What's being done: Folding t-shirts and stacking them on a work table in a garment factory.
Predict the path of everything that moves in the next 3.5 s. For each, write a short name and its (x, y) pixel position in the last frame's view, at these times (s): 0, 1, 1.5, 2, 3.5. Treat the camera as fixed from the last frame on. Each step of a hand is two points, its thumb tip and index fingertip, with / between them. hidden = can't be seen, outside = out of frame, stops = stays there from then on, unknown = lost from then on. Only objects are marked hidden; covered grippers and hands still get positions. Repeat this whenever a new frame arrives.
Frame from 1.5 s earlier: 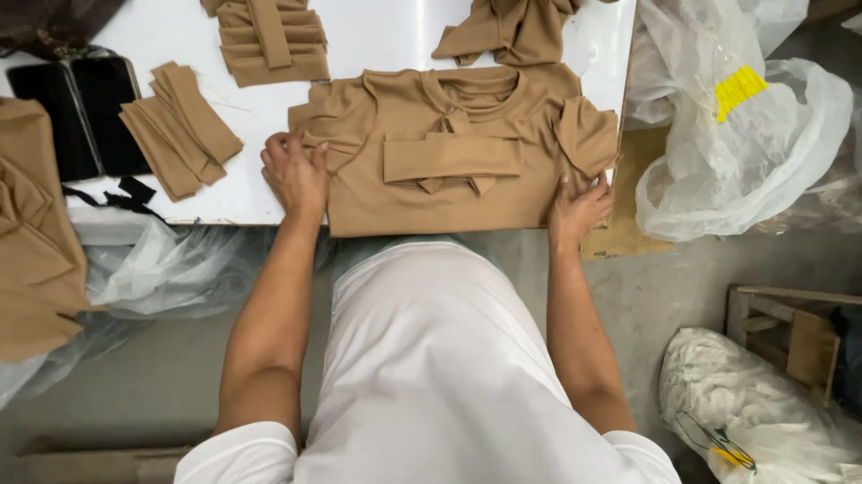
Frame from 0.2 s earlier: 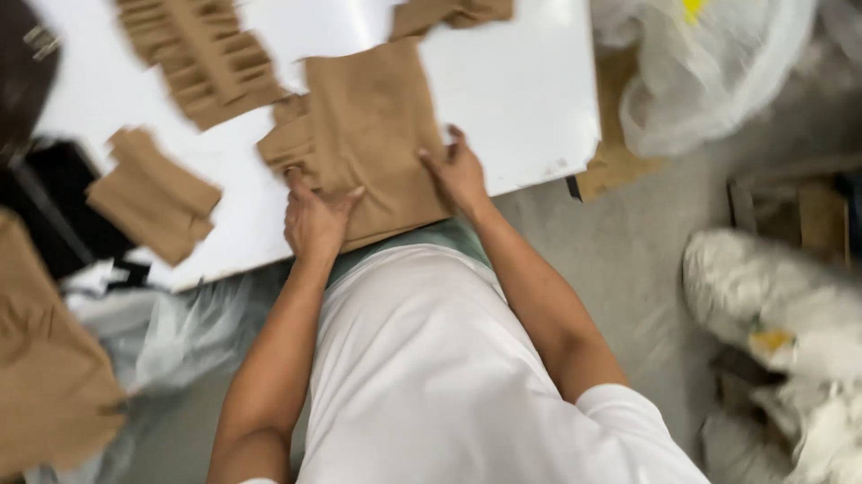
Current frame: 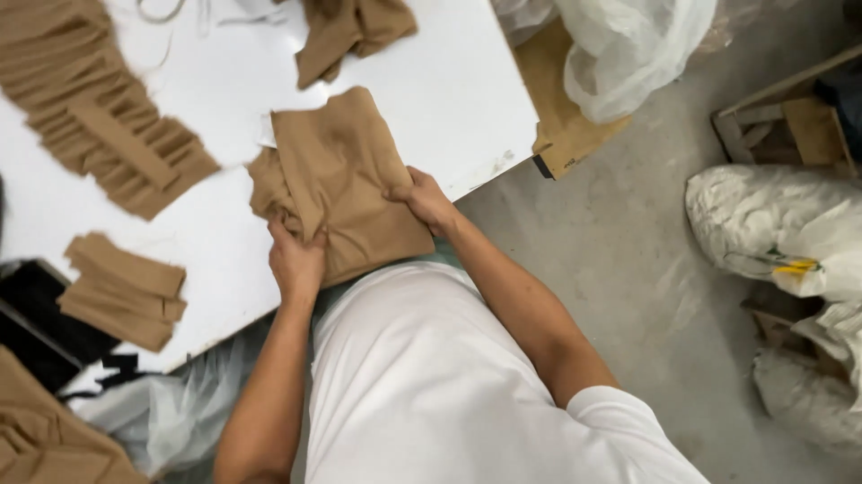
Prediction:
tan t-shirt: (343, 181) (390, 133) (390, 133) (390, 133) (632, 78)
translucent plastic bag with yellow label: (633, 51) outside outside outside outside
left hand: (324, 226)/(281, 211) (382, 161)/(344, 145) unknown
right hand: (380, 191)/(387, 172) outside outside outside (674, 116)/(668, 130)

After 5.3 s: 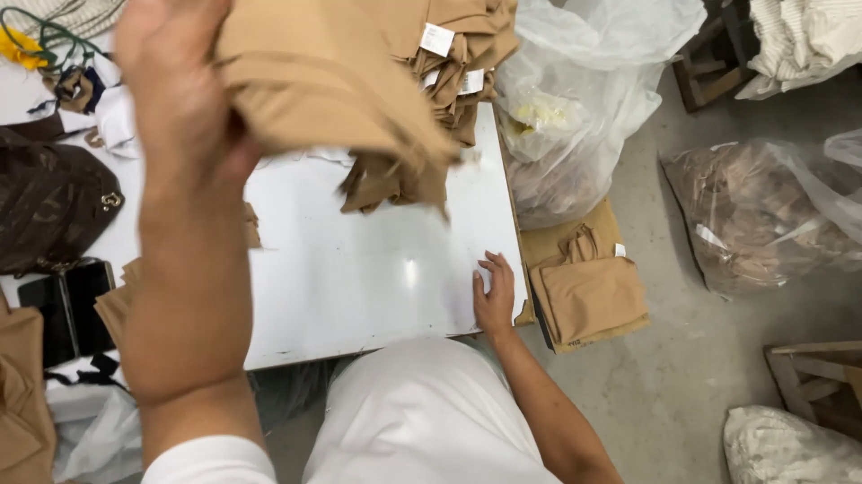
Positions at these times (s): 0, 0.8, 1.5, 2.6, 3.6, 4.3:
tan t-shirt: (337, 81) (362, 262) (373, 270) (402, 222) (392, 293) (379, 287)
long tan fabric band: hidden (324, 183) (324, 183) (324, 183) (324, 183) (298, 202)
left hand: (231, 3)/outside (325, 321)/(307, 311) (389, 244)/(388, 238) (260, 265)/(244, 251) (294, 311)/(284, 306) (277, 187)/(277, 199)
right hand: (473, 275)/(475, 264) (452, 292)/(454, 295) (461, 303)/(456, 297) (526, 282)/(532, 251) (478, 306)/(492, 279) (474, 306)/(480, 280)

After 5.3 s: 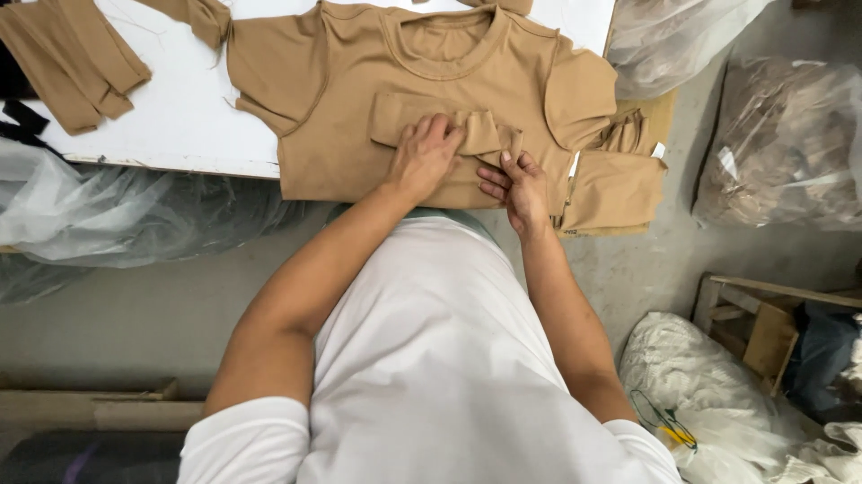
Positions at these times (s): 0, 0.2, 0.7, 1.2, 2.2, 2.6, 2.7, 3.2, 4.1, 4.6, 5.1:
long tan fabric band: (451, 130) (476, 136) (418, 133) (414, 132) (374, 123) stops
left hand: (456, 153)/(451, 130) (416, 120)/(412, 110) (295, 133)/(292, 139) (287, 132)/(260, 120) (490, 123)/(483, 113) (511, 111)/(506, 98) (521, 117)/(506, 107) (509, 145)/(501, 130) (524, 93)/(526, 102) (518, 96)/(510, 106) (498, 109)/(517, 105)
right hand: (504, 153)/(501, 154) (529, 157)/(526, 159) (552, 153)/(549, 152) (576, 139)/(590, 137) (508, 144)/(514, 142) (509, 141)/(514, 138) (510, 141)/(518, 142) (560, 137)/(560, 136) (571, 130)/(550, 116) (575, 126)/(552, 103) (549, 140)/(548, 113)

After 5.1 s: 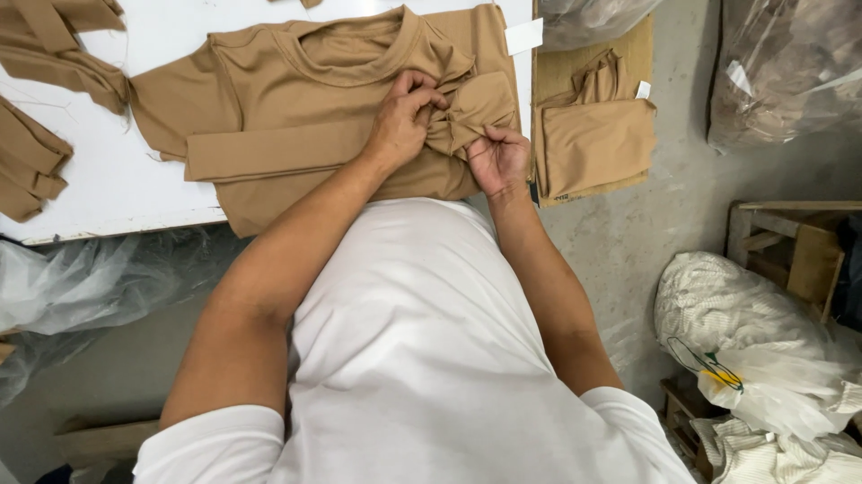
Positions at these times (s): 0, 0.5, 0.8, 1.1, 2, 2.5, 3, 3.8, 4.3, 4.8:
tan t-shirt: (343, 114) (337, 113) (338, 106) (344, 116) (340, 114) (346, 117) (349, 117) (348, 119) (346, 119) (318, 122)
short tan fabric strip: hidden hidden hidden hidden (113, 98) (263, 61) (491, 147) (369, 144) stops
left hand: (426, 106)/(445, 97) (438, 143)/(450, 90) (453, 145)/(448, 88) (442, 146)/(434, 95) (104, 97)/(100, 97) (269, 82)/(263, 76) (454, 176)/(457, 160) (393, 119)/(386, 106) (326, 128)/(305, 95) (280, 130)/(262, 101)
right hand: (492, 125)/(487, 94) (486, 131)/(493, 94) (481, 125)/(488, 89) (484, 129)/(483, 82) (461, 151)/(499, 101) (459, 158)/(503, 102) (503, 154)/(501, 106) (524, 123)/(532, 88) (587, 99)/(570, 82) (425, 129)/(427, 107)

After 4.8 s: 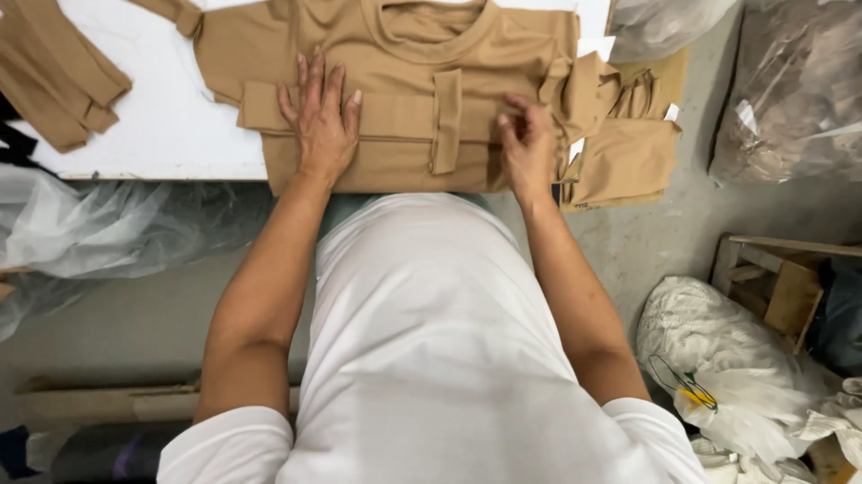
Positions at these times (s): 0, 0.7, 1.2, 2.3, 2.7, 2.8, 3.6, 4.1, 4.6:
tan t-shirt: (404, 91) (404, 91) (404, 91) (417, 97) (316, 86) (317, 83) (340, 94) (349, 94) (366, 101)
short tan fabric strip: (172, 12) (172, 5) outside (407, 108) hidden hidden hidden hidden hidden
left hand: (358, 101)/(343, 71) (204, 9)/(179, 11) outside (395, 108)/(374, 63) (216, 108)/(212, 98) (207, 109)/(201, 101) (277, 160)/(242, 141) (277, 61)/(264, 52) (305, 99)/(264, 81)
right hand: (502, 119)/(505, 99) (524, 138)/(533, 122) (557, 139)/(590, 126) (558, 130)/(566, 117) (303, 163)/(315, 135) (318, 152)/(327, 117) (373, 100)/(426, 96) (383, 118)/(422, 123) (387, 117)/(419, 114)

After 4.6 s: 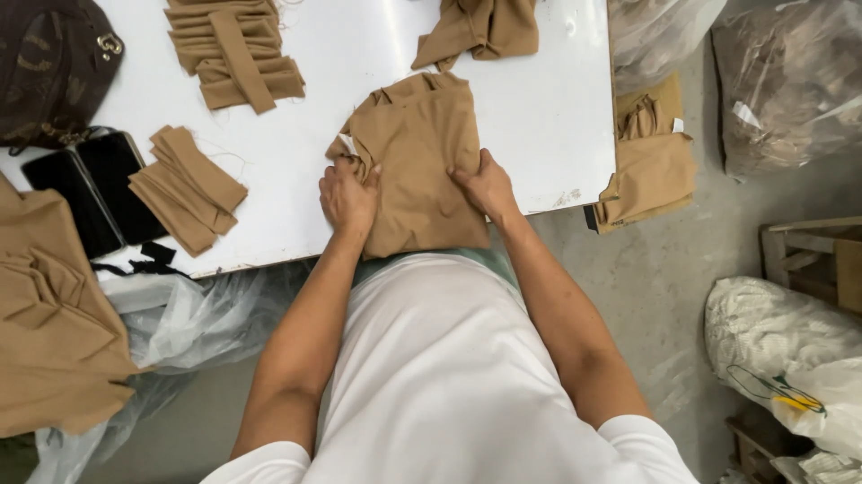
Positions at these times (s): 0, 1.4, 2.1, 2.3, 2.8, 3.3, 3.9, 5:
tan t-shirt: (418, 164) (707, 116) (633, 166) stops
left hand: (377, 170)/(342, 163) (795, 58)/(815, 25) (643, 125)/(653, 107) (509, 120)/(506, 105) (446, 122)/(422, 109) (438, 119)/(414, 101) (439, 127)/(409, 110) outside
right hand: (449, 170)/(470, 163) (830, 129)/(837, 134) (641, 238)/(651, 240) (672, 167)/(676, 162) outside outside outside (500, 141)/(530, 81)

